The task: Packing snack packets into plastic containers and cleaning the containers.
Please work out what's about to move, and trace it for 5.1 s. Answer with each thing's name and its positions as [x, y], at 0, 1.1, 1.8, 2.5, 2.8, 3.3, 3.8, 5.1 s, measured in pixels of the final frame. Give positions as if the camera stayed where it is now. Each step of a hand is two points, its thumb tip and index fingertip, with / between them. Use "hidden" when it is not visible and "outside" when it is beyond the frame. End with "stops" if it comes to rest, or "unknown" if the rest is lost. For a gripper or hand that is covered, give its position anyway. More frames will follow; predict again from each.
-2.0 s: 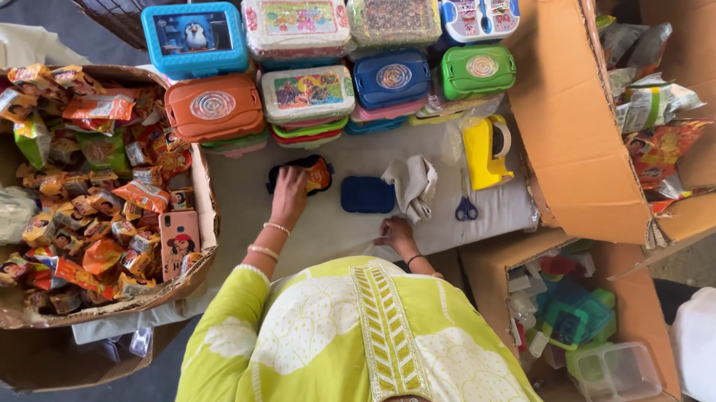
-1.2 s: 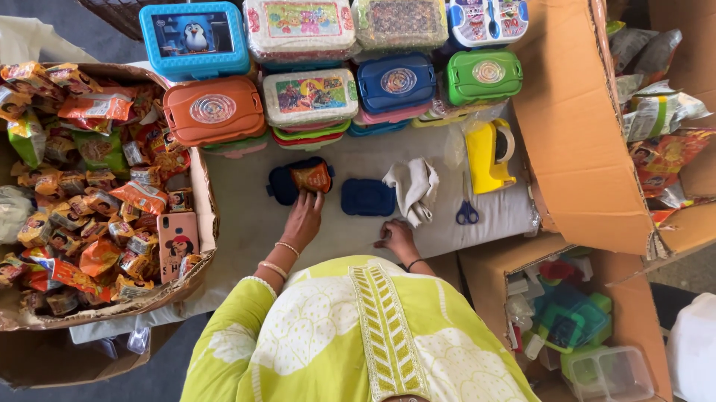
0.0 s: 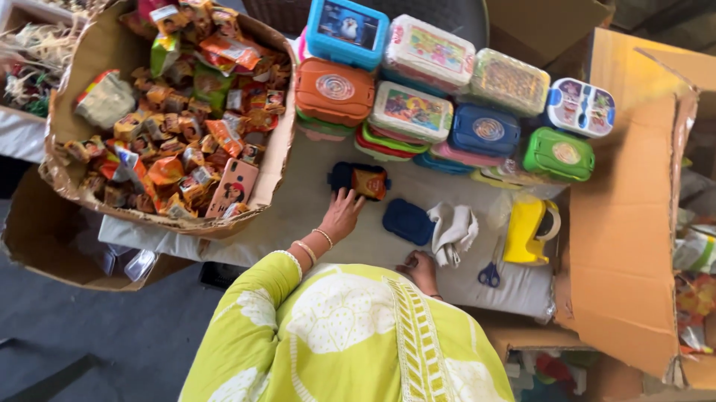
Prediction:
dark blue container base: [358, 181] [369, 202] stops
orange snack packet: [225, 136] [225, 136] [225, 136] [221, 134] [232, 164] [259, 164] [251, 146] [251, 146]
orange snack packet: [230, 53] [230, 53] [230, 53] [230, 53] [230, 53] [230, 53] [230, 53] [343, 228]
left hand: [355, 215]/[364, 197] [321, 204]/[329, 197] [188, 198]/[173, 190] [224, 137]/[216, 136] [227, 156]/[229, 154] [253, 155]/[257, 148] [246, 111]/[235, 97] [337, 228]/[334, 210]
right hand: [396, 268]/[408, 262] [400, 266]/[411, 260] [400, 266]/[411, 261] [396, 270]/[408, 263] [394, 269]/[407, 263] [394, 268]/[406, 263] [392, 268]/[405, 263] [374, 248]/[373, 238]

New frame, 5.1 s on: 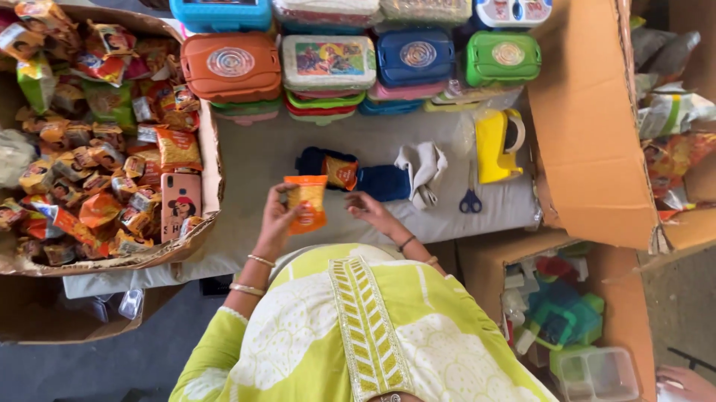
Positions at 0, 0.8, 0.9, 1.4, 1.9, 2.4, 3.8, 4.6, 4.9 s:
orange snack packet: [305, 203] [338, 189] [336, 188] [334, 203] [320, 173] [309, 164] [340, 174] stops
left hand: [303, 204]/[294, 186] [330, 206]/[331, 181] [331, 206]/[333, 182] [323, 209]/[324, 199] [314, 202]/[322, 192] [318, 199]/[315, 182] [327, 190]/[339, 172] [327, 186]/[337, 167] [328, 183]/[339, 167]
right hand: [349, 210]/[346, 200] [348, 194]/[360, 166] [347, 195]/[357, 166] [339, 212]/[337, 189] [336, 179]/[326, 166] [315, 171]/[307, 161] [348, 179]/[352, 164] [355, 176]/[345, 163] [355, 179]/[347, 165]

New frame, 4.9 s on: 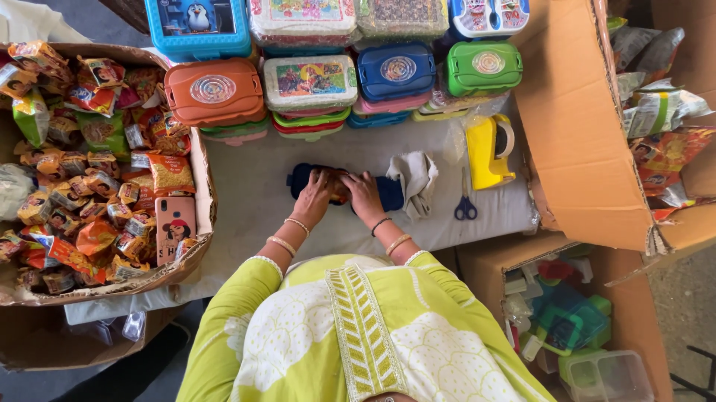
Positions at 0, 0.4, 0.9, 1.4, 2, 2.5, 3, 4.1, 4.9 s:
orange snack packet: [335, 184] [338, 185] [338, 182] [336, 178] [335, 177] [334, 176] [334, 177] [341, 169] [341, 169]
left hand: [323, 195]/[334, 178] [325, 197]/[334, 178] [331, 196]/[335, 173] [335, 204]/[333, 179] [336, 218]/[334, 180] [335, 216]/[334, 179] [334, 219]/[334, 181] [217, 373]/[208, 348] unknown
right hand: [350, 189]/[341, 176] [352, 182]/[338, 170] [348, 184]/[339, 170] [346, 183]/[342, 176] [344, 182]/[343, 172] [345, 183]/[343, 173] [345, 183]/[343, 174] [398, 217]/[402, 210] [396, 210]/[403, 207]

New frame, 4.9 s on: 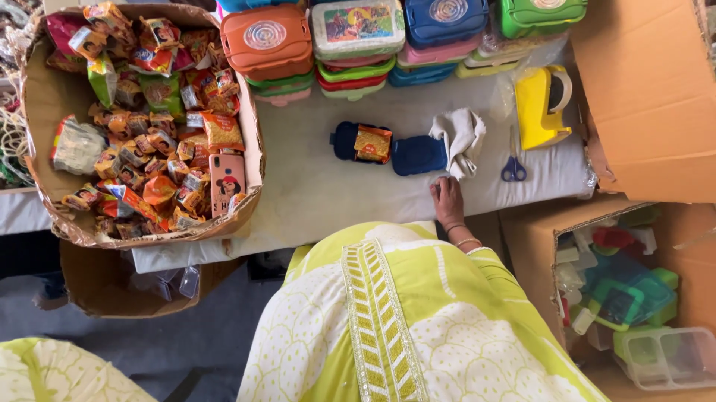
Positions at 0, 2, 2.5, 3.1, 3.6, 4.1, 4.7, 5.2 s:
small orange biscuit packet: hidden hidden hidden hidden [175, 142] [168, 143] [337, 144] [343, 137]

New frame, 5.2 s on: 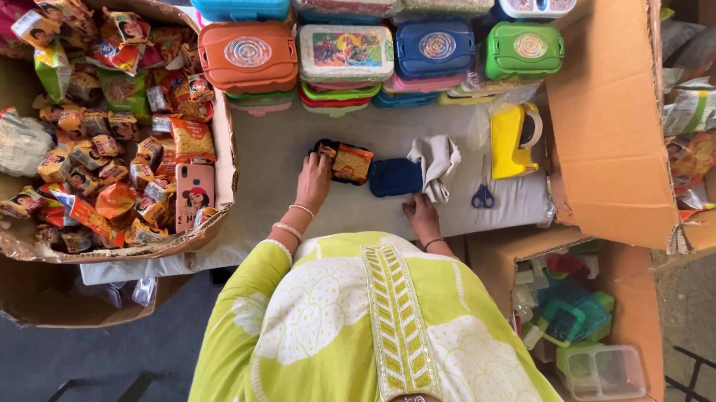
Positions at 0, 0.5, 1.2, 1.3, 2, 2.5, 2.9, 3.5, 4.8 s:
dark blue container lid: [395, 176] [395, 176] [395, 176] [395, 176] [395, 176] [395, 176] [396, 176] [354, 175] [338, 166]
left hand: [327, 170]/[327, 158] [320, 174]/[326, 155] [320, 169]/[326, 150] [319, 171]/[327, 151] [333, 196]/[340, 170] [331, 193]/[336, 171] [318, 182]/[323, 171] [333, 181]/[326, 165] [314, 174]/[304, 157]
right hand: [404, 205]/[413, 201] [401, 206]/[410, 206] [394, 194]/[402, 198] [390, 193]/[396, 194] [356, 179]/[356, 163] [364, 186]/[365, 167] [408, 197]/[402, 190] [373, 174]/[377, 158] [347, 190]/[356, 150]

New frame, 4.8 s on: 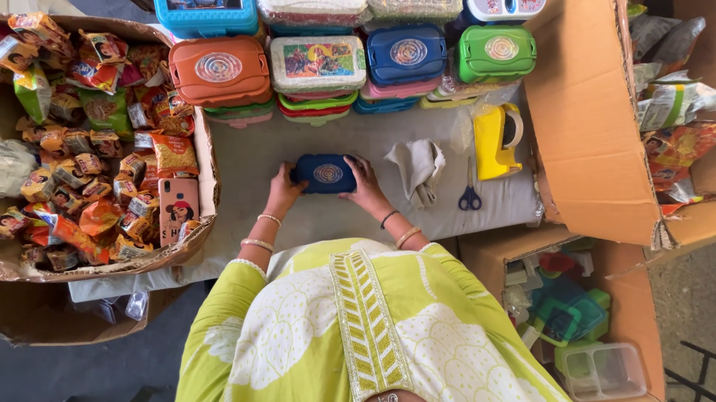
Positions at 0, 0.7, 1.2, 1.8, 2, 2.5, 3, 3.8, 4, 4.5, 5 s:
white cleaning cloth: [416, 170] [416, 170] [416, 170] [416, 170] [416, 170] [416, 170] [380, 172] [352, 200] [338, 199] [310, 187] [312, 189]
left hand: [307, 181]/[296, 165] [318, 203]/[314, 161] [318, 204]/[313, 164] [320, 195]/[298, 168] [314, 193]/[291, 179] [314, 196]/[302, 174] [315, 198]/[312, 171] [313, 200]/[306, 169] [315, 201]/[297, 163] [308, 204]/[291, 163] [307, 204]/[291, 164]
right hand: [339, 196]/[345, 156] [347, 185]/[358, 162] [349, 184]/[358, 174] [349, 182]/[360, 170] [350, 181]/[360, 169] [362, 180]/[370, 165] [389, 168]/[388, 157] [364, 215]/[359, 205] [348, 206]/[350, 197] [310, 204]/[307, 186] [319, 205]/[310, 194]

